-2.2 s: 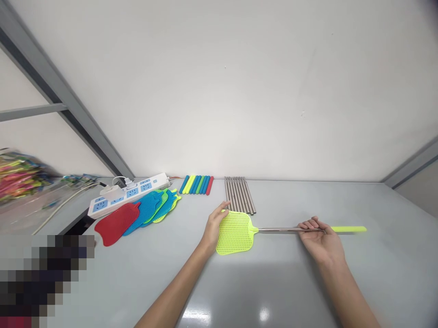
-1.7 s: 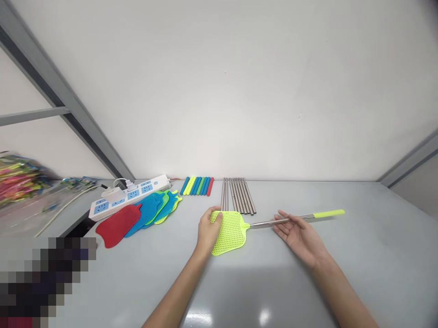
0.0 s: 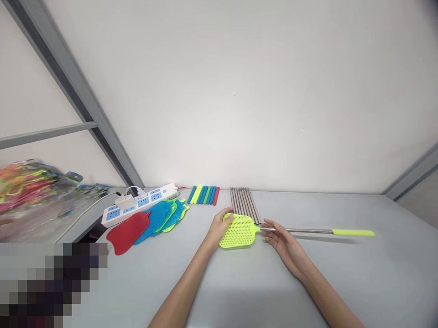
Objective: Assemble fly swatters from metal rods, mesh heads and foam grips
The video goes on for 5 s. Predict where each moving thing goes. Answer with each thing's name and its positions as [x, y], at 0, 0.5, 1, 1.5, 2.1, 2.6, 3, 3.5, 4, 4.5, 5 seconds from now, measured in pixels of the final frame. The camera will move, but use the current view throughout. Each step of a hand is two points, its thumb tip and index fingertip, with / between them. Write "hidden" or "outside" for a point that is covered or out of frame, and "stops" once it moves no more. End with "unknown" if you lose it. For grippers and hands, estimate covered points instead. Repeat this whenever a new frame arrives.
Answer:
neon yellow fly swatter: [284, 231] [275, 229] [270, 230] [262, 235] [257, 232] [249, 226] [243, 227] [247, 228] [256, 227] [256, 225] [251, 226]
left hand: [233, 215]/[235, 208] [227, 216]/[226, 210] [218, 214]/[215, 207] [251, 239]/[253, 244] [250, 240]/[248, 250] [243, 234]/[242, 245] [244, 232]/[241, 245] [249, 234]/[247, 246] [252, 236]/[251, 249] [250, 236]/[248, 250] [248, 235]/[245, 248]
right hand: [277, 225]/[268, 220] [289, 222]/[280, 224] [302, 221]/[295, 224] [293, 224]/[288, 227] [289, 199]/[297, 211] [274, 183]/[282, 197] [255, 191]/[263, 205] [262, 188]/[272, 199] [272, 181]/[282, 193] [274, 181]/[280, 197] [265, 188]/[270, 203]

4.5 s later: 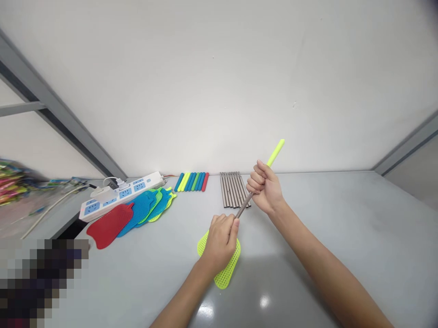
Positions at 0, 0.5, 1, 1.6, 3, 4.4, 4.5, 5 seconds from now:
neon yellow fly swatter: [242, 210] [236, 211] [230, 218] [246, 215] [239, 214] [258, 185] stops
left hand: [236, 221]/[234, 235] [235, 220]/[231, 234] [232, 217]/[230, 231] [242, 221]/[239, 234] [237, 222]/[232, 235] [224, 204]/[227, 201] [224, 205]/[229, 205] [227, 205]/[229, 204]
right hand: [260, 163]/[266, 179] [251, 171]/[256, 186] [235, 185]/[241, 199] [251, 169]/[254, 175] [252, 172]/[259, 184] [294, 154]/[297, 168] stops

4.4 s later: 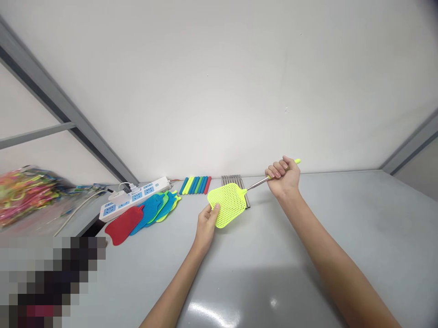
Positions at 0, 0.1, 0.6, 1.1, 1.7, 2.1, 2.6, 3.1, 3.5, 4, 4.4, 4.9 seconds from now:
right hand: [284, 157]/[288, 170] [285, 157]/[288, 169] [287, 157]/[291, 167] [291, 158]/[295, 167] [292, 161]/[297, 168] [293, 161]/[296, 169] [289, 163]/[295, 171] [289, 164]/[294, 171] [287, 165]/[293, 171] stops

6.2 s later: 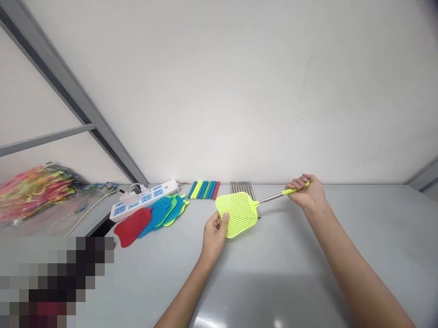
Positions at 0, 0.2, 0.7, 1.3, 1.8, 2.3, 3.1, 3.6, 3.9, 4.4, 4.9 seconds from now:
neon yellow fly swatter: [262, 201] [262, 201] [261, 201] [262, 202] [261, 202] [260, 202] [258, 200] [255, 199] [256, 203] [261, 200] [275, 201]
left hand: [229, 216]/[233, 213] [229, 216]/[233, 213] [229, 215]/[230, 206] [230, 216]/[230, 208] [230, 216]/[231, 208] [229, 215]/[230, 208] [224, 215]/[225, 208] [225, 213]/[226, 208] [227, 213]/[229, 210] [226, 213]/[233, 211] [229, 215]/[230, 228]
right hand: [302, 176]/[309, 184] [302, 176]/[309, 184] [301, 176]/[308, 183] [299, 175]/[306, 183] [299, 176]/[306, 183] [298, 176]/[305, 183] [299, 170]/[300, 180] [301, 165]/[297, 181] [299, 165]/[298, 184] [305, 160]/[305, 178] [321, 153]/[320, 170]

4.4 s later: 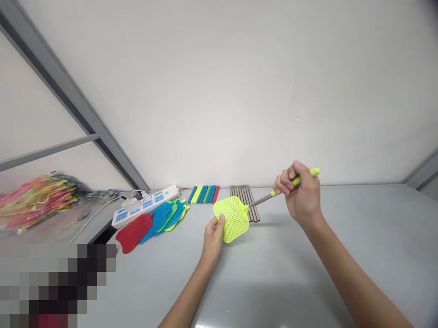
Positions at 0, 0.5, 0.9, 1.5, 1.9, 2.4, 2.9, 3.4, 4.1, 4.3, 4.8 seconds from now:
neon yellow fly swatter: [257, 202] [270, 202] [271, 203] [251, 203] [265, 195] [308, 179] [317, 196] [311, 194] stops
metal rod: [231, 191] [231, 191] [231, 191] [231, 191] [231, 191] [231, 191] [231, 191] [231, 191] [230, 205] [227, 205] [225, 204]
left hand: [225, 216]/[232, 214] [228, 218]/[230, 231] [231, 219]/[233, 233] [215, 212]/[223, 207] [215, 213]/[224, 214] [217, 214]/[226, 220] [218, 215]/[226, 222] [228, 221]/[233, 228] [238, 232]/[240, 220] [234, 229]/[236, 221] [232, 226]/[231, 214]
right hand: [296, 163]/[297, 180] [311, 155]/[310, 172] [310, 157]/[312, 173] [273, 175]/[270, 189] [292, 176]/[285, 183] [328, 171]/[324, 173] [336, 195]/[337, 194] [324, 188]/[326, 190] [295, 175]/[290, 176] [281, 178]/[275, 179] [272, 182]/[265, 185]

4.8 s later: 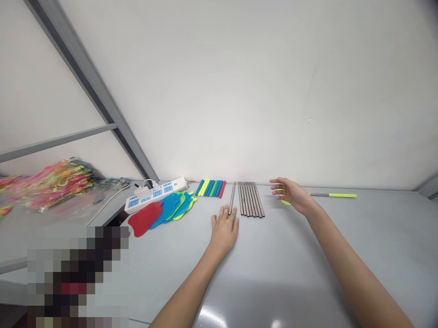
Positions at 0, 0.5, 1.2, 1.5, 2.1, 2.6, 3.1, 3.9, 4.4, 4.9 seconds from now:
metal rod: [232, 198] [233, 198] [230, 199] [245, 196] [255, 195] [257, 194] [258, 194] [270, 193] [270, 198] [276, 214]
red mesh swatter head: [145, 219] [145, 219] [145, 219] [145, 219] [145, 219] [147, 217] [166, 219] [200, 239] [217, 244] [226, 241]
left hand: [237, 219]/[237, 208] [229, 217]/[236, 216] [224, 212]/[224, 207] [237, 213]/[236, 210] [237, 213]/[238, 210] [180, 201]/[165, 202] [189, 207]/[177, 200] [217, 240]/[207, 224] [236, 244]/[231, 229] [240, 231]/[235, 231]
right hand: [280, 179]/[272, 182] [279, 181]/[271, 183] [264, 187]/[257, 191] [252, 194]/[247, 198] [255, 190]/[252, 199] [258, 188]/[255, 196] [258, 188]/[254, 196] [267, 184]/[260, 178] [272, 196]/[262, 196] [282, 207]/[274, 213]

